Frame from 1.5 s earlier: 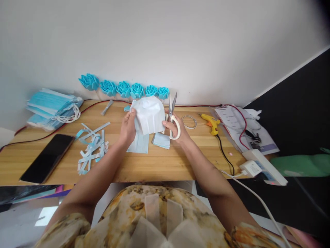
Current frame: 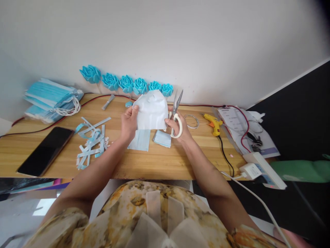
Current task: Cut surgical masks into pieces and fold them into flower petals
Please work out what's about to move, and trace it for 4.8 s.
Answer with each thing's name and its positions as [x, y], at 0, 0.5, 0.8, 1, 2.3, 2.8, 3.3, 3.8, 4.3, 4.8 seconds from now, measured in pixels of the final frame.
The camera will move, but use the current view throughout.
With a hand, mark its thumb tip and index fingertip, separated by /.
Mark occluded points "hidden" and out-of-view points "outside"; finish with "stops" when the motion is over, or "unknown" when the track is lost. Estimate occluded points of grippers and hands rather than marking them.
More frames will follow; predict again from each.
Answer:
white-handled scissors: [175, 115] [179, 113] [180, 111] [182, 111] [174, 117] [200, 107] [187, 111] [189, 109] [172, 115] [179, 112]
pleated pale blue mask sheet: [152, 110] [152, 109] [155, 113] [158, 118] [159, 131] [171, 125] [166, 128] [163, 120] [151, 111] [160, 123]
left hand: [140, 105]/[138, 115] [139, 104]/[137, 113] [143, 106]/[143, 113] [148, 110]/[146, 119] [159, 121]/[153, 127] [157, 129]/[152, 132] [164, 137]/[164, 112] [159, 126]/[154, 127] [156, 119]/[154, 116] [161, 123]/[161, 122]
right hand: [165, 119]/[166, 114] [168, 117]/[170, 110] [172, 113]/[170, 108] [172, 113]/[173, 106] [164, 123]/[166, 112] [185, 109]/[190, 101] [174, 115]/[178, 106] [176, 111]/[179, 102] [162, 121]/[164, 109] [168, 117]/[169, 107]

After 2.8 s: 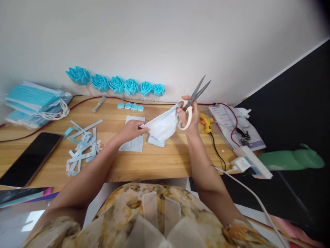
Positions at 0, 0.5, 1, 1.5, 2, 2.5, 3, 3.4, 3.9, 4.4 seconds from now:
white-handled scissors: [189, 105] [177, 110] [179, 108] [164, 114] [171, 111] [167, 114] [167, 114] [163, 115] [167, 113] [160, 116]
pleated pale blue mask sheet: [163, 125] [158, 128] [155, 120] [143, 112] [152, 123] [150, 125] [149, 126] [148, 127] [153, 130] [125, 105]
left hand: [150, 129]/[146, 133] [157, 136]/[156, 112] [151, 126]/[147, 128] [148, 119]/[146, 116] [153, 123]/[154, 122] [151, 120]/[151, 122] [149, 119]/[150, 121] [151, 121]/[152, 122] [158, 134]/[156, 132] [134, 108]/[133, 105]
right hand: [175, 108]/[180, 100] [165, 115]/[169, 105] [167, 110]/[170, 102] [153, 121]/[156, 109] [160, 117]/[161, 106] [157, 119]/[157, 109] [156, 120]/[157, 109] [152, 122]/[154, 110] [156, 118]/[158, 107] [155, 117]/[153, 112]

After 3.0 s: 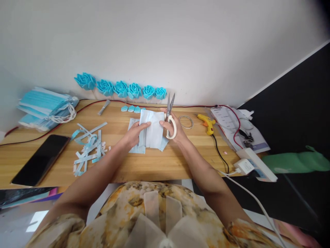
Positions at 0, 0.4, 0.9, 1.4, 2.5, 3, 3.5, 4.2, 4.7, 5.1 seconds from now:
white-handled scissors: [169, 116] [165, 118] [170, 116] [163, 119] [163, 122] [167, 116] [158, 122] [164, 121] stops
pleated pale blue mask sheet: [152, 129] [151, 129] [156, 132] [129, 109] [141, 114] [131, 95] [129, 90] [140, 86] [144, 89] [145, 90]
left hand: [152, 122]/[153, 123] [154, 124]/[155, 125] [161, 137]/[158, 135] [138, 112]/[137, 108] [146, 115]/[147, 113] [145, 107]/[141, 102] [141, 100]/[137, 95] [151, 97]/[147, 93] [153, 100]/[149, 96] [154, 101]/[150, 97]
right hand: [159, 122]/[159, 112] [155, 124]/[156, 113] [159, 121]/[161, 110] [158, 120]/[156, 115] [153, 128]/[156, 120] [159, 119]/[159, 113] [154, 125]/[150, 119] [159, 124]/[155, 116] stops

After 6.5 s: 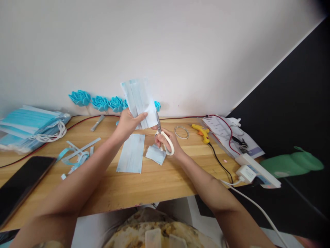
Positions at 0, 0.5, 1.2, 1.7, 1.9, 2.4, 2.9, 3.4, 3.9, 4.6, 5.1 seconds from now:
pleated pale blue mask sheet: [140, 103] [140, 103] [141, 105] [148, 108] [148, 107] [148, 109] [147, 110] [147, 109] [146, 110] [149, 112] [151, 115]
left hand: [149, 113]/[145, 110] [148, 112]/[145, 110] [151, 116]/[148, 111] [152, 120]/[150, 116] [151, 120]/[149, 116] [153, 120]/[152, 117] [154, 119]/[151, 116] [153, 119]/[151, 115] [153, 118]/[150, 115] [154, 121]/[151, 116] [155, 123]/[152, 118]
right hand: [155, 134]/[153, 133] [155, 134]/[156, 139] [157, 134]/[156, 138] [158, 134]/[157, 137] [158, 134]/[157, 137] [158, 133]/[158, 138] [158, 132]/[159, 138] [158, 132]/[159, 139] [157, 133]/[159, 139] [159, 133]/[157, 119] [159, 132]/[156, 121]

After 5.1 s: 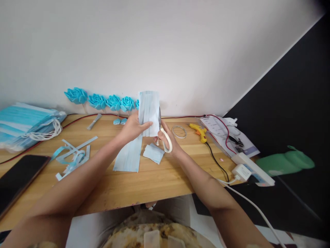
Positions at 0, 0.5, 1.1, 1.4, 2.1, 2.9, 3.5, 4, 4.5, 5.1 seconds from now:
pleated pale blue mask sheet: [149, 114] [149, 114] [149, 113] [148, 113] [144, 115] [148, 119] [148, 119] [148, 119] [146, 123] [148, 126]
left hand: [152, 122]/[150, 116] [153, 122]/[150, 116] [153, 122]/[149, 116] [153, 122]/[149, 116] [150, 116]/[143, 108] [151, 119]/[146, 110] [151, 119]/[147, 111] [151, 120]/[147, 111] [152, 116]/[147, 113] [154, 120]/[149, 118]

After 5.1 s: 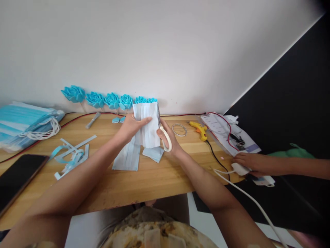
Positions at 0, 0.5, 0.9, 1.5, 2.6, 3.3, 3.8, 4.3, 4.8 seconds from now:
white-handled scissors: [160, 126] [160, 126] [160, 126] [160, 126] [161, 126] [162, 126] [159, 126] [157, 129] [175, 117]
pleated pale blue mask sheet: [147, 124] [147, 124] [147, 124] [146, 127] [147, 128] [147, 128] [143, 127] [141, 123] [140, 122]
left hand: [154, 118]/[148, 117] [153, 117]/[149, 116] [153, 117]/[149, 115] [154, 118]/[148, 116] [155, 119]/[150, 118] [154, 118]/[150, 116] [153, 118]/[149, 117] [149, 114]/[144, 112] [147, 112]/[144, 110]
right hand: [156, 128]/[153, 116] [155, 128]/[153, 116] [155, 129]/[154, 117] [156, 129]/[151, 117] [156, 129]/[154, 117] [154, 129]/[154, 117] [156, 129]/[154, 117] [157, 132]/[148, 121] [174, 111]/[168, 111]

